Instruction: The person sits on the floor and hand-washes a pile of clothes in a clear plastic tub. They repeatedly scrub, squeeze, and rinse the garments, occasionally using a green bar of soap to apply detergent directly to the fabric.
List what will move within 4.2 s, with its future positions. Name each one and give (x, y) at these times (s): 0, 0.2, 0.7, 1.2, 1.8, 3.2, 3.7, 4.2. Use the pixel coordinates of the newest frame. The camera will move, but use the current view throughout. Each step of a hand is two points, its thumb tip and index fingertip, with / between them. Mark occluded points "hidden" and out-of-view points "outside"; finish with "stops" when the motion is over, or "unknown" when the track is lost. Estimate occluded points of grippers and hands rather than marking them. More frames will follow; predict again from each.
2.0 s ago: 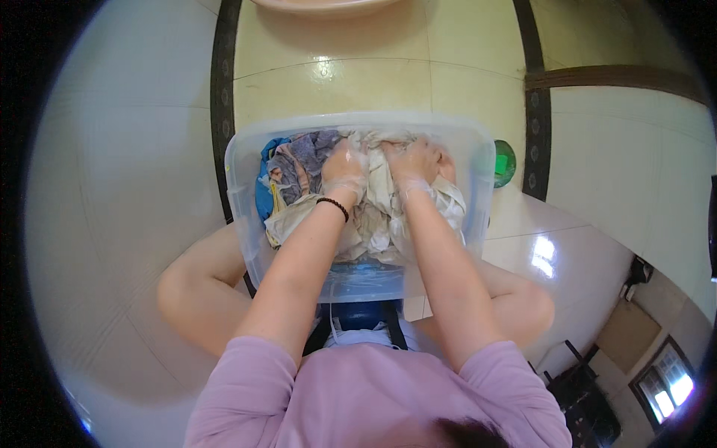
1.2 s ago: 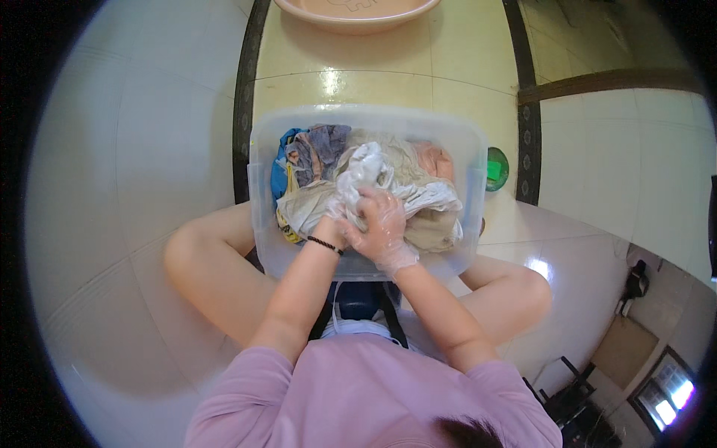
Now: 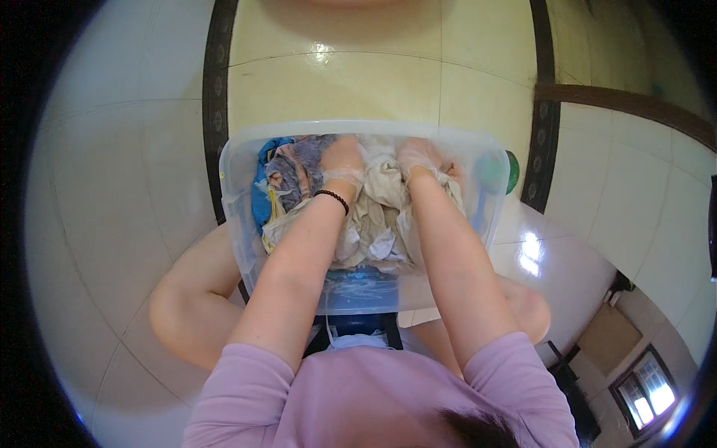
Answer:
white garment: (378, 202) (379, 199) (375, 194) (373, 202) (384, 206) (385, 243) (392, 246) (376, 217)
left hand: (355, 145)/(352, 146) (362, 141)/(356, 135) (369, 215)/(364, 203) (372, 234)/(356, 230) (364, 203)/(350, 195) (373, 247)/(386, 240) (388, 295)/(381, 278) (310, 239)/(302, 229)
right hand: (405, 145)/(411, 146) (410, 147)/(417, 138) (383, 216)/(390, 197) (385, 234)/(395, 210) (386, 180)/(396, 169) (391, 263)/(385, 258) (569, 237)/(555, 232) (414, 236)/(418, 230)

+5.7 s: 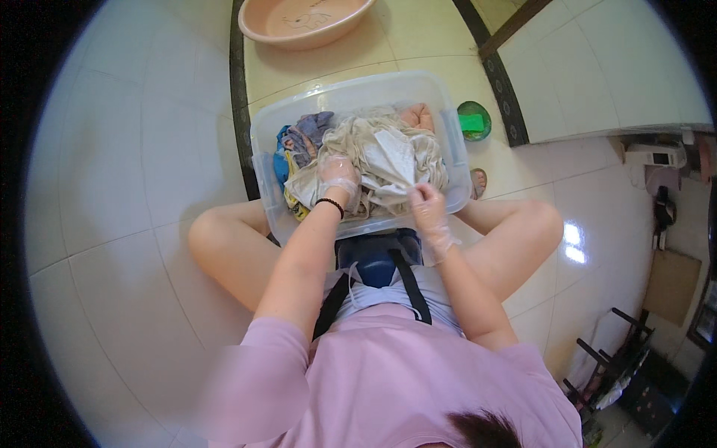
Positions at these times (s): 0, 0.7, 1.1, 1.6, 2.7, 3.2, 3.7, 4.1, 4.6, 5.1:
white garment: (379, 160) (375, 170) (375, 168) (384, 173) (358, 177) (349, 173) (346, 164) (380, 125) (378, 158) (390, 156)
left hand: (358, 167)/(347, 161) (395, 217)/(388, 213) (352, 174)/(349, 174) (372, 164)/(378, 167) (327, 139)/(331, 147) (328, 140)/(343, 139) (262, 126)/(278, 122) (202, 125)/(211, 118) (326, 147)/(329, 154) (346, 138)/(353, 140)
right hand: (414, 188)/(413, 190) (385, 192)/(389, 202) (407, 159)/(394, 159) (410, 164)/(387, 162) (370, 171)/(376, 166) (345, 179)/(346, 172) (418, 128)/(402, 120) (567, 90)/(560, 80) (403, 166)/(392, 165) (434, 136)/(416, 127)

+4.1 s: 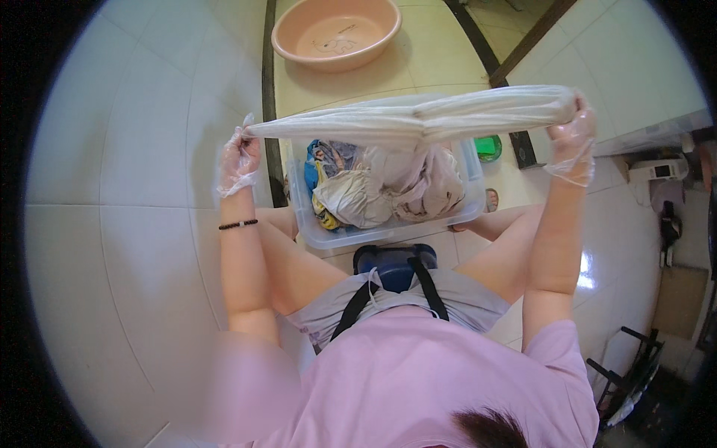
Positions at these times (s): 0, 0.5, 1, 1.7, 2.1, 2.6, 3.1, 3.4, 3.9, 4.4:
white garment: (406, 132) (398, 171) (410, 166) (402, 164) (395, 147) (403, 151) (394, 152) (390, 157) (396, 157) (381, 175)
left hand: (237, 127)/(246, 122) (349, 161)/(350, 169) (369, 151)/(375, 154) (390, 154)/(375, 158) (320, 130)/(304, 129) (295, 130)/(286, 138) (398, 182)/(392, 165) (387, 195)/(388, 188) (401, 181)/(388, 175) (367, 148)/(368, 158)
right hand: (558, 96)/(553, 89) (422, 174)/(412, 175) (450, 145)/(434, 140) (434, 140)/(427, 136) (476, 140)/(484, 112) (531, 123)/(515, 124) (443, 115)/(436, 122) (401, 173)/(414, 176) (417, 141)/(418, 156) (395, 162)/(397, 151)

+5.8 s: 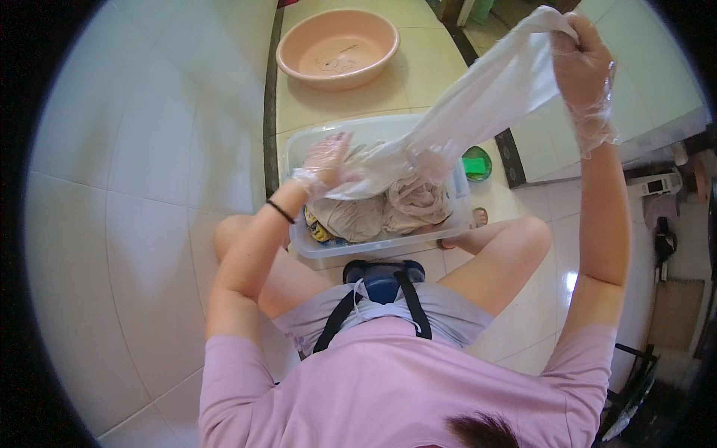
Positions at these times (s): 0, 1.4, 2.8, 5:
white garment: (431, 140) (365, 139) (445, 134) (423, 158)
left hand: (354, 176)/(345, 136) (328, 74)/(346, 72) (386, 200)/(374, 179) (376, 191)/(364, 175)
right hand: (558, 24)/(556, 17) (385, 137)/(382, 136) outside (530, 27)/(526, 43)

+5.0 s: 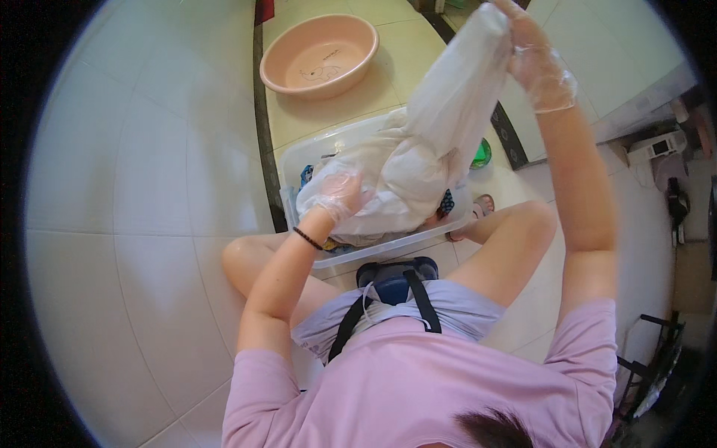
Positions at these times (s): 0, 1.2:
white garment: (414, 151) (382, 167)
left hand: (376, 191)/(362, 177) (280, 180)/(279, 184)
right hand: outside/(498, 12) (484, 116)/(490, 114)

